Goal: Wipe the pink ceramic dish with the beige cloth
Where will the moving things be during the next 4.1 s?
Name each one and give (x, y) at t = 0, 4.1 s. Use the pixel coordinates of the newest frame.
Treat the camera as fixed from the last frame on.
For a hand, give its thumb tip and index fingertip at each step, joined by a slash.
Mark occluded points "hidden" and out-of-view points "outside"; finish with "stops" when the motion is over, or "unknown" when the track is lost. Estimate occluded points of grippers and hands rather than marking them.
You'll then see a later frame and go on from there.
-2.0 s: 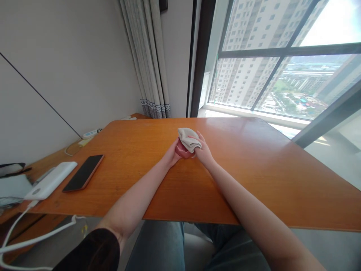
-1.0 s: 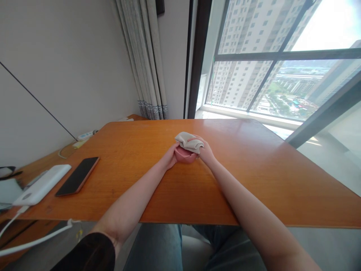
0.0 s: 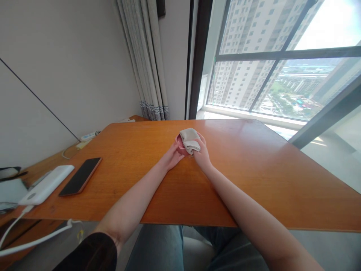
beige cloth: (190, 141) (195, 135)
right hand: (191, 147)/(188, 141) (194, 139)/(192, 134)

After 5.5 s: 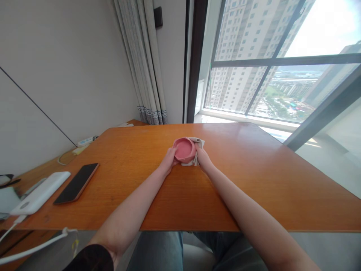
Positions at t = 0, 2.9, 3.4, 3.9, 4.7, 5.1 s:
pink ceramic dish: (184, 150) (232, 146) stops
beige cloth: (195, 151) (188, 157) (188, 158) (173, 151) (182, 160) (182, 159)
left hand: (178, 146)/(180, 146) (192, 167)/(193, 168) (185, 155)/(185, 156) (154, 147)/(150, 144) (166, 151)/(165, 150) (164, 148)/(164, 150)
right hand: (195, 142)/(190, 141) (242, 142)/(238, 142) (230, 136)/(232, 130) (184, 162)/(183, 154) (200, 156)/(197, 156) (201, 155)/(199, 153)

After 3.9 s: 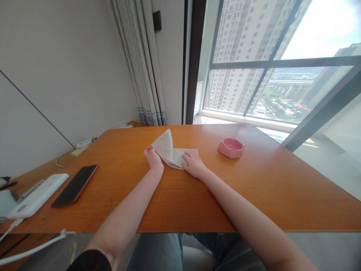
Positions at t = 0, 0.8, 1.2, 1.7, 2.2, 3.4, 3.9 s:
beige cloth: (172, 152) (181, 162) (181, 160) (180, 158) stops
left hand: (153, 149)/(149, 146) (165, 153)/(164, 151) (163, 149)/(163, 152) (161, 151)/(161, 145) (164, 158)/(161, 145) (182, 160)/(186, 154) (178, 154)/(176, 149)
right hand: (183, 163)/(182, 156) (199, 157)/(196, 157) (200, 156)/(198, 154) (200, 155)/(198, 153) (197, 153)/(198, 152) (186, 161)/(187, 149) (196, 151)/(192, 144)

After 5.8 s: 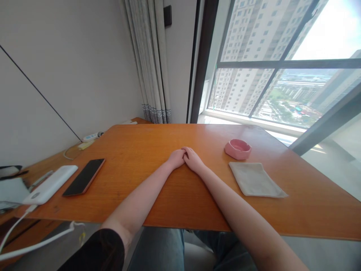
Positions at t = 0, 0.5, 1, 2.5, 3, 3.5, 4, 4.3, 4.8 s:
pink ceramic dish: (238, 149) (238, 149) (234, 146) (129, 143) stops
beige cloth: (255, 180) (255, 180) (255, 180) (255, 180) (254, 178) (161, 175) (110, 176) (113, 175) (113, 175)
left hand: (185, 157)/(188, 155) (188, 156)/(188, 157) (188, 154)/(190, 153) (137, 150)/(133, 142) (141, 146)/(137, 139) (170, 186)/(172, 174) (133, 165)/(133, 165) (188, 155)/(189, 155) (191, 158)/(193, 158)
right hand: (185, 155)/(181, 149) (210, 147)/(212, 136) (225, 149)/(227, 148) (203, 150)/(199, 149) (245, 177)/(247, 176) (195, 170)/(191, 165) (195, 160)/(193, 159) (193, 154)/(190, 149) (194, 155)/(190, 156)

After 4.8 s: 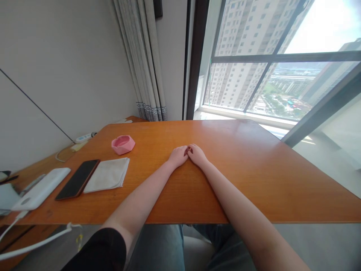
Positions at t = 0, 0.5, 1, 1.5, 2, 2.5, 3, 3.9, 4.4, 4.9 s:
pink ceramic dish: (123, 144) (123, 144) (154, 136) (182, 147) (184, 150) (184, 149) (185, 149) (186, 149) (185, 148) (180, 142)
beige cloth: (108, 175) (108, 175) (108, 175) (108, 175) (108, 175) (113, 175) (149, 157) (215, 123) (185, 150) (183, 149)
left hand: (188, 154)/(189, 154) (137, 142)/(135, 139) (160, 142)/(158, 143) (187, 157)/(186, 156) (154, 150)/(156, 146) (113, 169)/(116, 164) unknown
right hand: (190, 151)/(186, 152) (191, 147)/(188, 146) (194, 141)/(191, 142) (190, 143)/(189, 139) (192, 147)/(189, 139) (192, 147)/(189, 139) (192, 145)/(190, 139) (210, 131)/(207, 125) (180, 157)/(181, 149) (181, 156)/(180, 152)

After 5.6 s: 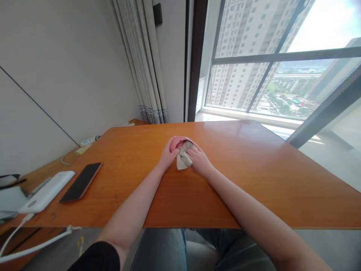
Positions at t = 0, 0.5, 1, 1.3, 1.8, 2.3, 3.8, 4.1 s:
pink ceramic dish: (182, 147) (179, 143) (180, 141) (177, 143) (177, 141) (179, 141) (180, 147) hidden
beige cloth: (184, 157) (179, 149) (181, 150) (179, 151) (180, 150) (183, 150) (185, 140) (176, 148)
left hand: (180, 149)/(177, 138) (174, 143)/(172, 138) (178, 144)/(173, 137) (173, 144)/(172, 138) (175, 143)/(172, 140) (178, 145)/(173, 142) (178, 145)/(179, 142) unknown
right hand: (186, 157)/(183, 158) (180, 153)/(177, 149) (182, 152)/(180, 152) (181, 152)/(179, 153) (181, 152)/(180, 153) (182, 152)/(179, 153) (192, 148)/(188, 133) (184, 158)/(173, 146)

